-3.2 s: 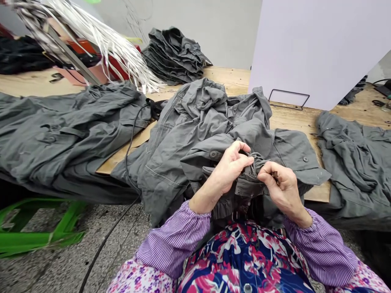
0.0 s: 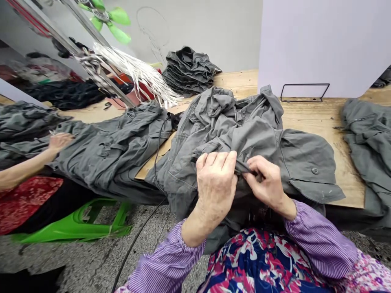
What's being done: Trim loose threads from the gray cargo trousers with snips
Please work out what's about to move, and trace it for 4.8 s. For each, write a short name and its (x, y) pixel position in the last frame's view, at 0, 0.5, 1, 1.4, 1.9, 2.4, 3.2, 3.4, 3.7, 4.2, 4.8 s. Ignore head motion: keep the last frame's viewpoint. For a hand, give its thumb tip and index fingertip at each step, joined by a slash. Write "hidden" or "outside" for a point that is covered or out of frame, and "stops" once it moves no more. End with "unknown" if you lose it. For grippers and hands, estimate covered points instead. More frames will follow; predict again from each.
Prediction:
gray cargo trousers: (241, 146) (248, 151) (250, 153) (250, 153) (248, 153) (248, 154) (249, 153) (249, 151) (252, 150) (250, 150) (250, 147)
thread snips: (257, 175) (264, 207) (277, 223) (284, 180) (303, 174) (276, 181) (294, 198) (293, 193) (292, 187) (282, 170) (289, 172)
left hand: (233, 169)/(236, 157) (239, 177)/(245, 179) (252, 179)/(259, 175) (256, 184)/(263, 185) (258, 184)/(264, 184) (261, 184)/(266, 185) (260, 183)/(266, 180) (263, 176)/(269, 171) (267, 174)/(272, 177) (271, 165)/(264, 153) (276, 160)/(265, 151)
right hand: (247, 174)/(250, 179) (255, 200)/(250, 192) (264, 209)/(260, 205) (269, 178)/(263, 176) (295, 179)/(291, 171) (278, 185)/(276, 183) (271, 203)/(277, 184) (266, 202)/(268, 196) (285, 183)/(283, 185) (274, 169)/(276, 167) (278, 176)/(280, 184)

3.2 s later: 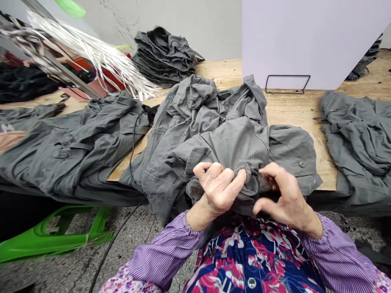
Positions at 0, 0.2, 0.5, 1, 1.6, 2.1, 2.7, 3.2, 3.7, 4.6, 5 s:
gray cargo trousers: (227, 146) (228, 145) (231, 143) (231, 143) (230, 140) (234, 140) (233, 144) (230, 145) (230, 146) stops
thread snips: (272, 189) (272, 184) (271, 178) (264, 162) (270, 164) (276, 166) (274, 169) (281, 165) (285, 171) (298, 163) (298, 172)
left hand: (239, 177)/(246, 173) (242, 169)/(249, 163) (247, 167)/(252, 169) (251, 157)/(245, 146) (255, 153)/(246, 143) (260, 158)/(248, 151) (261, 160)/(249, 155) (256, 159)/(246, 149) (264, 161)/(254, 151) (260, 160)/(250, 152) (259, 165)/(250, 153)
right hand: (251, 196)/(256, 176) (247, 195)/(248, 188) (265, 175)/(263, 177) (256, 162)/(258, 159) (260, 168)/(261, 175) (264, 163)/(264, 171) (263, 168)/(265, 173) (273, 161)/(271, 163) (271, 167)/(269, 171) (280, 160)/(281, 171) (279, 167)/(279, 168)

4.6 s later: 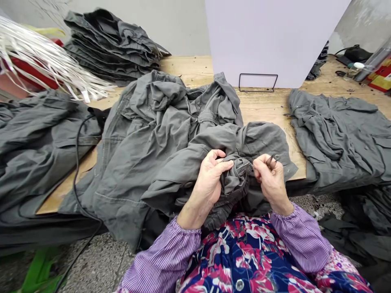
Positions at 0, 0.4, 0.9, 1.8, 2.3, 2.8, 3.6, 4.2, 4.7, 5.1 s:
gray cargo trousers: (206, 152) (205, 154) (204, 154) (204, 161) (202, 162) (200, 164) (197, 163) (201, 155) (205, 155) (206, 154)
thread snips: (271, 161) (272, 170) (266, 167) (248, 248) (233, 193) (230, 188) (226, 155) (239, 151) (240, 151) (252, 160)
left hand: (235, 163)/(225, 156) (234, 168)/(225, 157) (223, 167)/(215, 157) (222, 162)/(216, 155) (222, 161)/(216, 156) (222, 159)/(216, 155) (228, 210)/(226, 212) (225, 184)/(222, 182) (239, 199)/(236, 209) (222, 167)/(218, 159)
right hand: (255, 160)/(257, 171) (255, 168)/(256, 169) (255, 164)/(256, 171) (232, 221)/(228, 228) (231, 199)/(230, 187) (228, 193)/(224, 187) (231, 156)/(224, 155) (243, 140)/(230, 147) (244, 140)/(231, 146) (236, 164)/(238, 162)

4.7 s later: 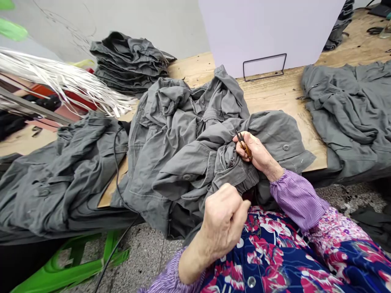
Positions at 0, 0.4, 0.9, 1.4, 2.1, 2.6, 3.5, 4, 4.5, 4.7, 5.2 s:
gray cargo trousers: (209, 152) (210, 151) (213, 150) (209, 148) (209, 168) (210, 165) (222, 128) (212, 136) (214, 146) (205, 148) (208, 150)
thread snips: (244, 145) (258, 153) (253, 207) (238, 216) (266, 133) (233, 133) (297, 92) (218, 120) (216, 150) (215, 165) (213, 209)
left hand: (244, 193)/(241, 203) (228, 162)/(223, 154) (221, 163)/(212, 157) (217, 162)/(210, 158) (216, 172)/(220, 176) (182, 182)/(162, 179) (192, 142)/(187, 141) (239, 168)/(242, 168) (181, 194)/(190, 192) (177, 208)/(177, 206) (184, 183)/(190, 187)
right hand: (246, 132)/(235, 141) (240, 158)/(243, 156) (237, 198)/(247, 203) (241, 198)/(235, 201) (240, 143)/(249, 150) (227, 138)/(230, 137) (282, 94)/(283, 97) (217, 124)/(222, 119) (229, 102)/(230, 104) (239, 100)/(243, 95) (208, 205)/(207, 207)

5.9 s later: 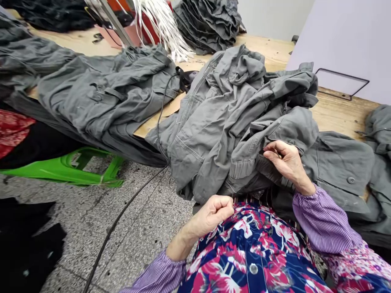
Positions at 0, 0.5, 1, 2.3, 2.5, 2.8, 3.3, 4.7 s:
gray cargo trousers: (272, 130) (274, 129) (280, 129) (282, 132) (282, 132) (280, 131) (280, 130) (280, 125)
thread snips: (273, 151) (280, 146) (276, 167) (272, 170) (270, 168) (269, 167) (297, 164) (273, 144)
left hand: (235, 206)/(224, 217) (251, 188)/(245, 176) (261, 173)/(258, 159) (257, 176)/(255, 175) (256, 177)/(253, 175) (255, 177)/(251, 173) (238, 165)/(224, 157) (260, 155)/(263, 158)
right hand: (265, 152)/(267, 155) (277, 149)/(271, 147) (265, 164)/(268, 171) (274, 173)/(274, 168) (273, 172)/(273, 170) (272, 171)/(272, 167) (285, 167)/(291, 154) (277, 147)/(282, 153)

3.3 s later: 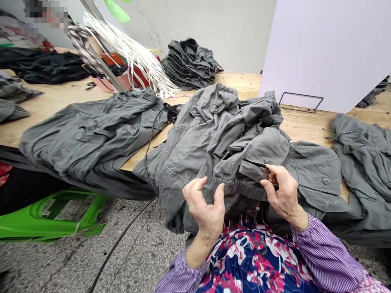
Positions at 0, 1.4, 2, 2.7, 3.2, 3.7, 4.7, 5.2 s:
gray cargo trousers: (252, 149) (253, 144) (255, 149) (267, 150) (269, 161) (274, 159) (272, 159) (277, 158)
thread snips: (271, 176) (250, 161) (283, 145) (302, 183) (344, 194) (341, 194) (340, 195) (353, 198)
left hand: (222, 185)/(207, 179) (241, 172)/(244, 174) (229, 163)/(225, 165) (237, 158)/(235, 164) (271, 137)/(261, 128) (264, 142)/(262, 134) (297, 185)/(291, 184) (295, 201)/(301, 204)
right hand: (262, 180)/(265, 168) (254, 163)/(259, 167) (285, 149)/(285, 149) (305, 180)/(299, 179) (335, 189)/(333, 189) (333, 190)/(330, 191) (334, 189)/(330, 191) (341, 190)/(336, 191)

